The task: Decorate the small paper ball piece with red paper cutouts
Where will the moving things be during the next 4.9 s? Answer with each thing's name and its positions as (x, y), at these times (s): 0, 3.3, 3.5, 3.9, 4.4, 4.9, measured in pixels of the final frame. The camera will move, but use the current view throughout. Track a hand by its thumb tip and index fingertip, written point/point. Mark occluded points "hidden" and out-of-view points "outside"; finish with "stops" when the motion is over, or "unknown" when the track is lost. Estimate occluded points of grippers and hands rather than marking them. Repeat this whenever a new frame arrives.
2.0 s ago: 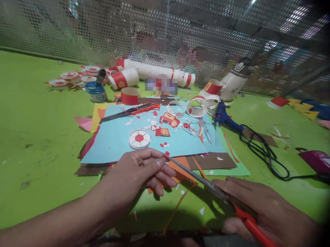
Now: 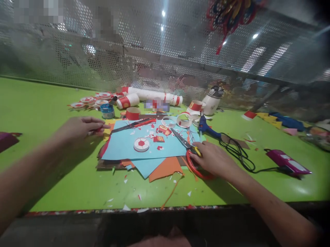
scissors with red and yellow handles: (191, 149) (195, 158) stops
blue hot glue gun: (205, 127) (211, 120) (216, 118) (229, 113) (201, 126) (189, 127)
white and red paper soccer ball disc: (141, 145) (150, 137) (151, 136) (149, 136) (152, 138) (151, 139)
left hand: (107, 125)/(107, 124) (153, 146)/(153, 133) (153, 145)/(154, 131) (152, 143)/(152, 128) (152, 146)/(154, 130) (152, 147)/(155, 133)
right hand: (193, 153)/(194, 149) (208, 125)/(210, 122) unknown

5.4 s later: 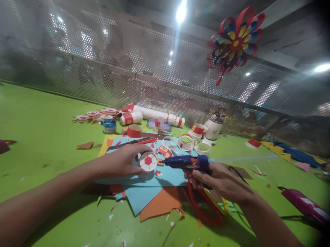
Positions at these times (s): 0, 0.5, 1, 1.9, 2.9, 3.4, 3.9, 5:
blue hot glue gun: (189, 163) (186, 164) (185, 165) (184, 166) (184, 165) (185, 165) (184, 165) (181, 171)
left hand: (147, 171)/(153, 153) (149, 175)/(155, 159) (149, 176)/(155, 158) (150, 177)/(154, 160) (151, 177)/(155, 161) (151, 178)/(155, 161) (151, 178)/(153, 161) (148, 177)/(153, 163)
right hand: (192, 172)/(194, 183) (187, 174)/(187, 183) (185, 175)/(188, 184) (183, 175)/(183, 183) (184, 174)/(191, 187) (184, 175)/(193, 188) (183, 175)/(191, 188) (180, 179)/(185, 188)

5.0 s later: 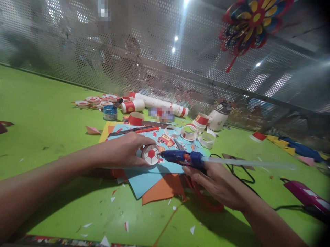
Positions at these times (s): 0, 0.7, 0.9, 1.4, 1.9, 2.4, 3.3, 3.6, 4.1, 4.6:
blue hot glue gun: (185, 158) (195, 156) (202, 149) (222, 133) (214, 135) (210, 140) (208, 143) stops
white and red paper soccer ball disc: (151, 154) (150, 151) (151, 151) (149, 152) (148, 150) (147, 148) (146, 149) (148, 151) (148, 151) (149, 154)
left hand: (149, 164)/(155, 151) (147, 162)/(155, 144) (147, 162)/(156, 145) (147, 161)/(154, 147) (147, 159)/(153, 146) (147, 158)/(150, 142) (146, 159)/(150, 144) (147, 160)/(151, 147) (147, 160)/(151, 147) unknown
right hand: (184, 167)/(187, 175) (194, 165)/(190, 171) (200, 159)/(194, 165) (213, 140)/(217, 136) (216, 145)/(215, 136) (214, 150)/(212, 140) (166, 159)/(164, 163) (168, 162)/(166, 167) (170, 160)/(167, 165) (167, 157)/(170, 160)

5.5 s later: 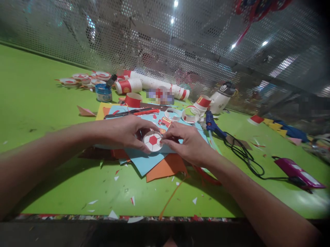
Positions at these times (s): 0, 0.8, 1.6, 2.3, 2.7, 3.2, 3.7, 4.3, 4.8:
right hand: (164, 140)/(162, 144) (163, 140)/(163, 143) (164, 138)/(163, 142) (168, 137)/(162, 138) (170, 141)/(161, 138) (169, 141)/(161, 138) (167, 141)/(159, 140) (169, 142)/(158, 140) (171, 143)/(160, 141)

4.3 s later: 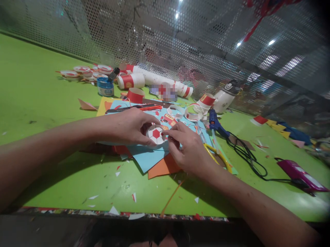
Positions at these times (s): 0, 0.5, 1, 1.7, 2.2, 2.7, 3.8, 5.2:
white and red paper soccer ball disc: (156, 134) (156, 134) (156, 134) (159, 129) (160, 130) (160, 129) (161, 130) (162, 133)
small red paper cutout: (163, 134) (163, 135) (162, 135) (166, 128) (167, 128) (168, 129) (169, 130) (170, 134)
left hand: (155, 144)/(158, 133) (156, 144)/(160, 130) (155, 144)/(159, 132) (159, 142)/(162, 122) (158, 142)/(163, 121) (157, 141)/(166, 119) (158, 141)/(169, 121) (159, 144)/(171, 124)
right hand: (172, 139)/(161, 137) (175, 140)/(163, 138) (172, 142)/(161, 140) (184, 126)/(180, 126) (180, 130)/(178, 134) (177, 127)/(176, 132) (175, 131)/(171, 140) (174, 131)/(171, 138)

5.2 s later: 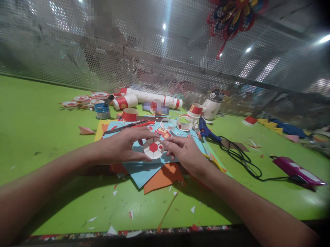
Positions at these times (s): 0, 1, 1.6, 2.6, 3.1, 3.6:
blue hot glue gun: (205, 130) (205, 130) (205, 130) (205, 130) (204, 128) (223, 118)
white and red paper soccer ball disc: (153, 148) (153, 142) (155, 140) (148, 133) stops
small red paper cutout: (160, 148) (160, 144) (160, 144) (153, 137) stops
left hand: (151, 159)/(161, 139) (154, 154)/(156, 132) (154, 152)/(158, 130) (149, 141)/(152, 125) (150, 141)/(153, 124) (147, 143)/(151, 125)
right hand: (164, 145)/(162, 151) (165, 139)/(163, 146) (162, 141)/(163, 143) (209, 114)/(208, 116) (207, 137)/(204, 130) (216, 124)/(216, 122)

